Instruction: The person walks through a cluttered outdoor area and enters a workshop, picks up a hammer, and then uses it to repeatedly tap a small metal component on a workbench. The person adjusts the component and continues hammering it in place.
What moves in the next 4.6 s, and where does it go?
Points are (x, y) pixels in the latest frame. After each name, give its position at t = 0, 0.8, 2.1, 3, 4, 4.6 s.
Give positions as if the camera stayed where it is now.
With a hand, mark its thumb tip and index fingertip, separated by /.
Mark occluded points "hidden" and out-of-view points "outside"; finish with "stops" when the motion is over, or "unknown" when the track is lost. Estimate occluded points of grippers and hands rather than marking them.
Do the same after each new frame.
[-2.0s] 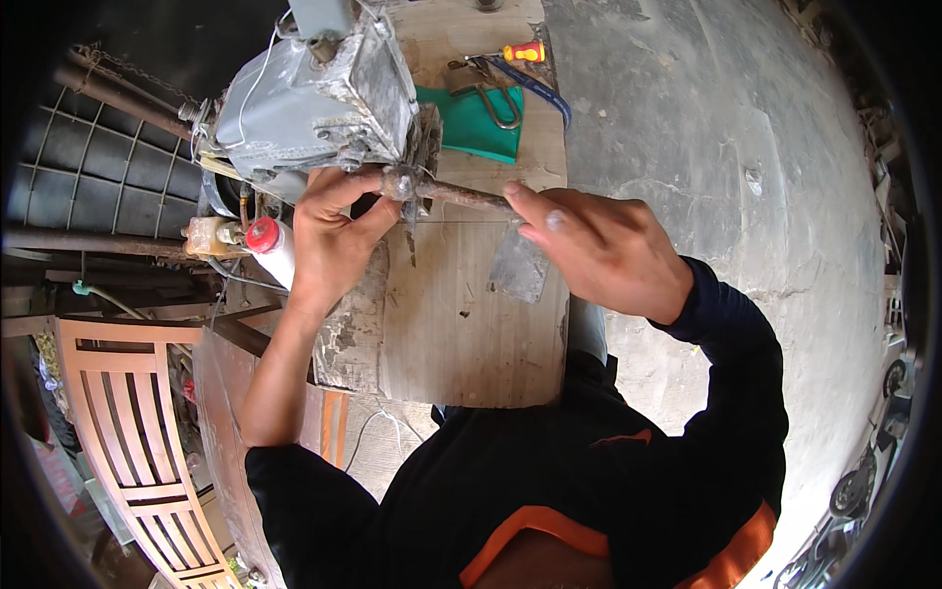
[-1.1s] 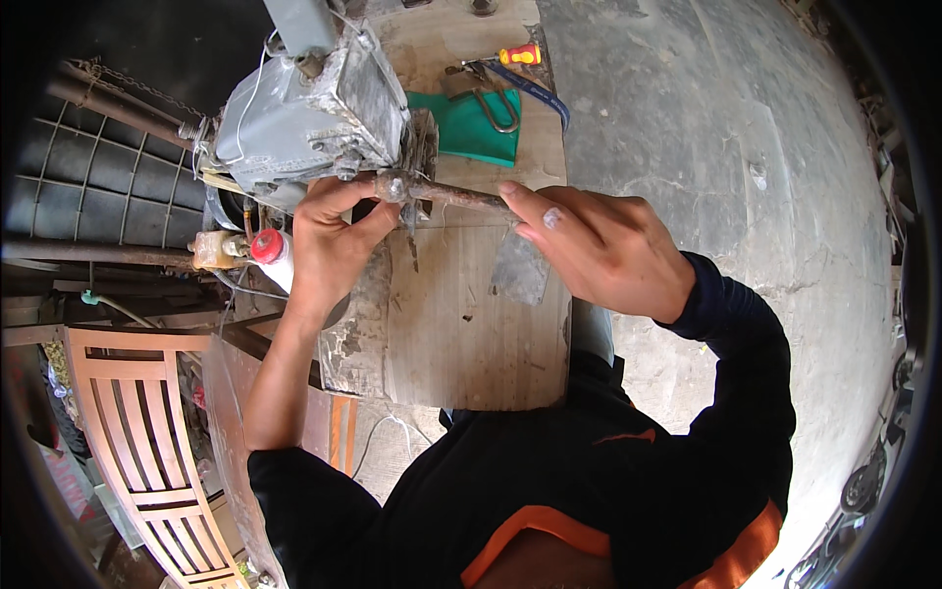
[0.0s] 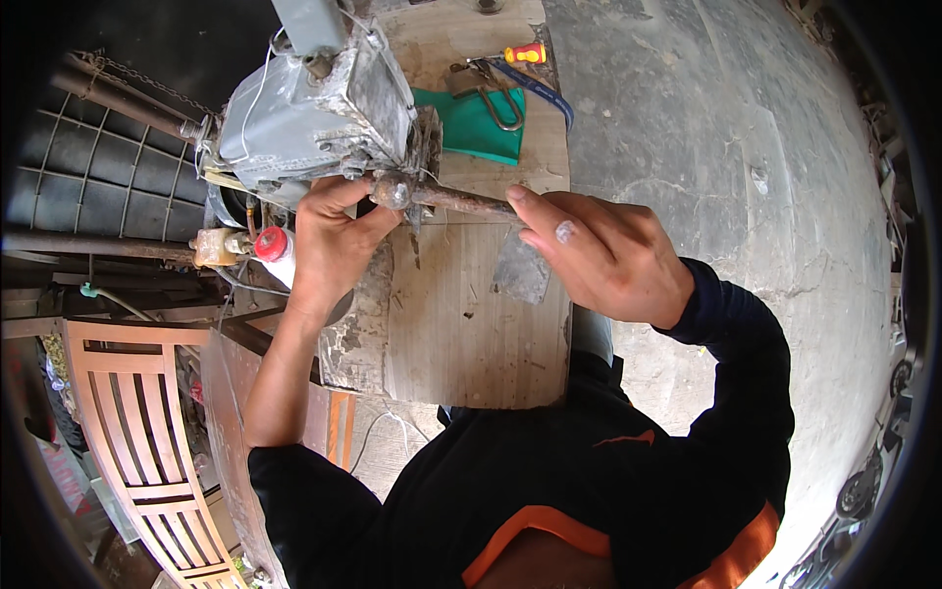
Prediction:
ball-peen hammer with brown handle: (477, 205) (518, 265) (491, 191) (499, 319) (528, 244) (499, 168)
left hand: (388, 204)/(398, 189) (408, 197)/(410, 185) (400, 191)/(398, 177) (392, 194)/(391, 178) (403, 184)/(402, 168) (393, 173)/(395, 163)
right hand: (545, 234)/(522, 195) (555, 286)/(545, 257) (550, 217)/(534, 178) (517, 335)/(517, 319) (574, 285)/(564, 245) (556, 206)/(537, 157)

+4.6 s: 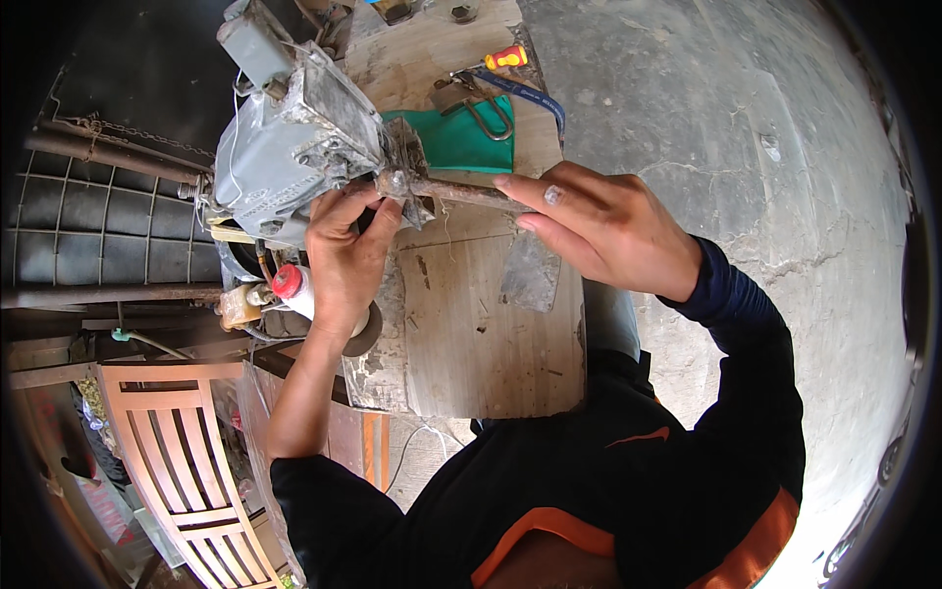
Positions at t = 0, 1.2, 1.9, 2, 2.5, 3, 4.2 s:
ball-peen hammer with brown handle: (477, 196) (469, 199) (456, 203) (461, 188) (461, 199) (461, 190) (501, 311)
left hand: (388, 208)/(388, 198) (394, 213)/(390, 195) (395, 215)/(393, 193) (395, 217)/(393, 193) (394, 214)/(391, 194) (393, 217)/(391, 197) (400, 198)/(399, 181)
right hand: (539, 223)/(509, 181) (539, 218)/(507, 183) (534, 220)/(497, 183) (536, 220)/(497, 181) (531, 217)/(499, 177) (534, 214)/(500, 175) (355, 202)/(319, 71)

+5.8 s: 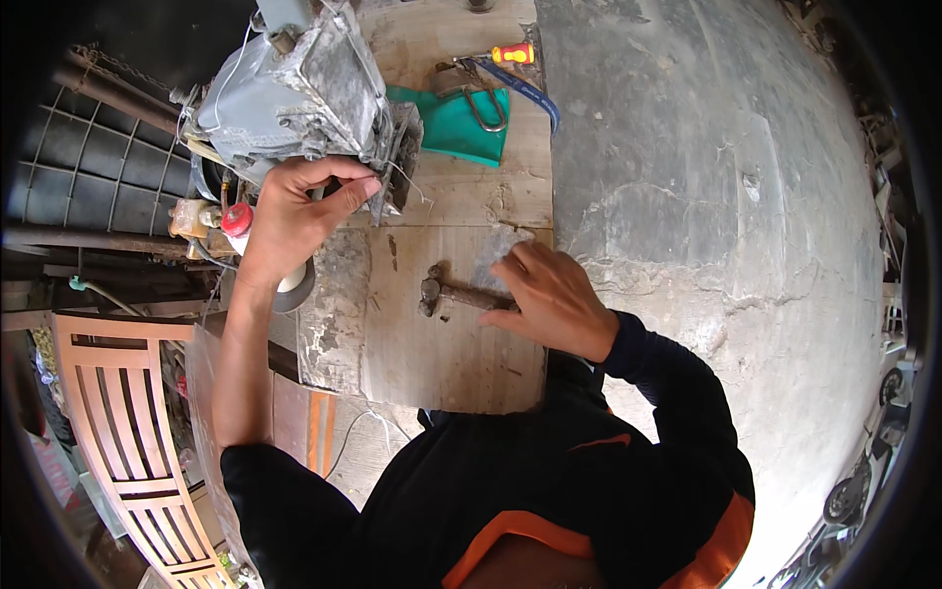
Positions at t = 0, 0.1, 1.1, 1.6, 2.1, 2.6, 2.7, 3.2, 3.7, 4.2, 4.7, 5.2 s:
ball-peen hammer with brown handle: (481, 299) (482, 299) (502, 177) (465, 179) (458, 175) (442, 175) (443, 174) (444, 166) (451, 169) (453, 168) (450, 177) (443, 160)
right hand: (490, 306)/(506, 274) (494, 313)/(510, 284) (530, 212)/(543, 180) (510, 201)/(515, 178) (509, 194)/(512, 178) (505, 193)/(501, 174) (505, 192)/(498, 173) (512, 186)/(500, 168) (507, 189)/(503, 166) (508, 189)/(505, 168) (506, 192)/(501, 170) (505, 187)/(500, 159)

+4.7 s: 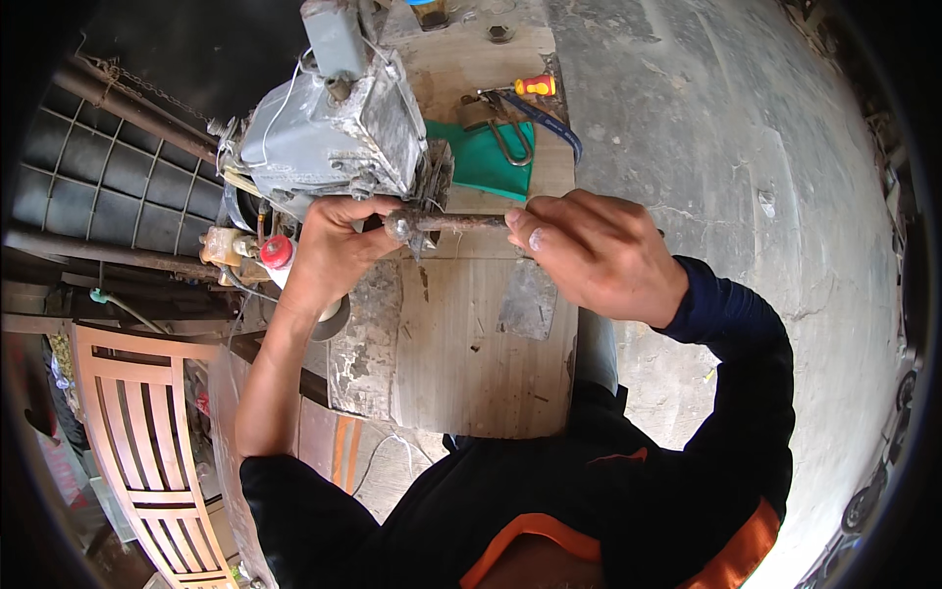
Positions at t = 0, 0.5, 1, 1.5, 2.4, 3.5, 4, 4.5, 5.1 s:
ball-peen hammer with brown handle: (486, 224) (479, 208) (478, 213) (474, 209) (474, 206) (466, 214) (496, 236) (478, 340) (478, 231)
left hand: (410, 231)/(413, 218) (409, 227)/(404, 221) (400, 229)/(390, 219) (403, 229)/(397, 217) (402, 231)/(400, 214) (382, 228)/(390, 209) (377, 230)/(391, 212) (364, 230)/(372, 216) (351, 238)/(358, 210)
right hand: (536, 236)/(533, 217) (536, 232)/(533, 208) (538, 232)/(532, 215) (539, 232)/(542, 223) (536, 226)/(531, 214) (532, 234)/(524, 220) (548, 266)/(562, 253) (505, 347)/(507, 336) (536, 260)/(538, 236)

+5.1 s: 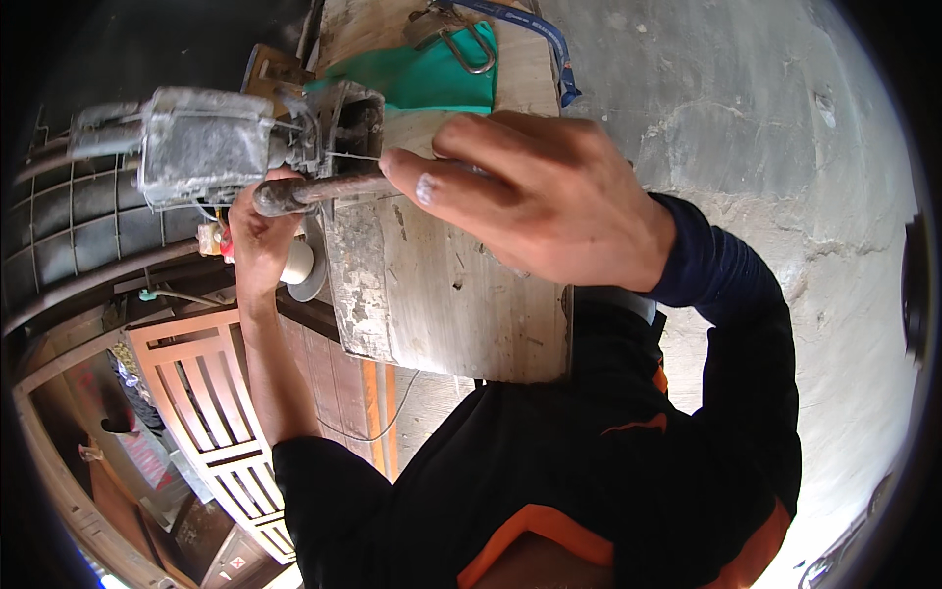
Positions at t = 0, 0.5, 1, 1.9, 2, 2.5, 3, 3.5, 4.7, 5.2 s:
ball-peen hammer with brown handle: (377, 183) (353, 142) (366, 146) (370, 145) (444, 199) (478, 272) (478, 272) (478, 272) (478, 272) (486, 193)
left hand: (299, 206)/(294, 180) (312, 172)/(306, 162) (316, 169)/(306, 164) (310, 172)/(301, 168) (310, 174)/(303, 164) (298, 189)/(293, 181) (287, 195)/(281, 183) (292, 202)/(283, 185) (312, 187)/(308, 178) (317, 176)/(313, 168)
right hand: (448, 204)/(435, 177) (413, 165)/(364, 154) (421, 185)/(367, 167) (430, 189)/(386, 166) (470, 241)/(463, 225) (365, 184)/(362, 178) (344, 184)/(344, 182) (342, 185)/(344, 179) (448, 254)/(453, 219) (530, 228)/(523, 196)

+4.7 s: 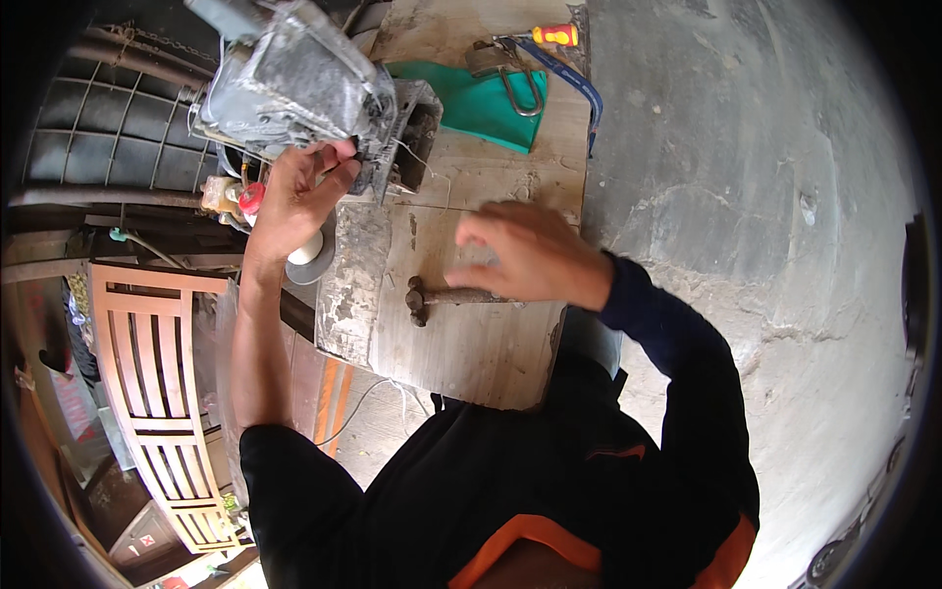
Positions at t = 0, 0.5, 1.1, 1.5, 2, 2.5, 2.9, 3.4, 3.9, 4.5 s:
ball-peen hammer with brown handle: (471, 296) (525, 220) (442, 142) (480, 299) (475, 315) stops
left hand: (352, 168)/(351, 158) (365, 158)/(364, 149) (370, 151)/(366, 140) (367, 147)/(365, 139) (333, 159)/(334, 141) (322, 166)/(324, 152) (325, 169)/(325, 157) (338, 164)/(334, 160) (354, 151)/(352, 131) (354, 156)/(351, 122)
right hand: (462, 269)/(473, 238) (563, 257)/(569, 228) (544, 162)/(500, 144) (510, 314)/(514, 295) (415, 171)/(409, 163) (391, 169)/(389, 160) (393, 173)/(400, 160) (398, 169)/(400, 162) (403, 156)/(405, 155) (406, 154)/(401, 165)

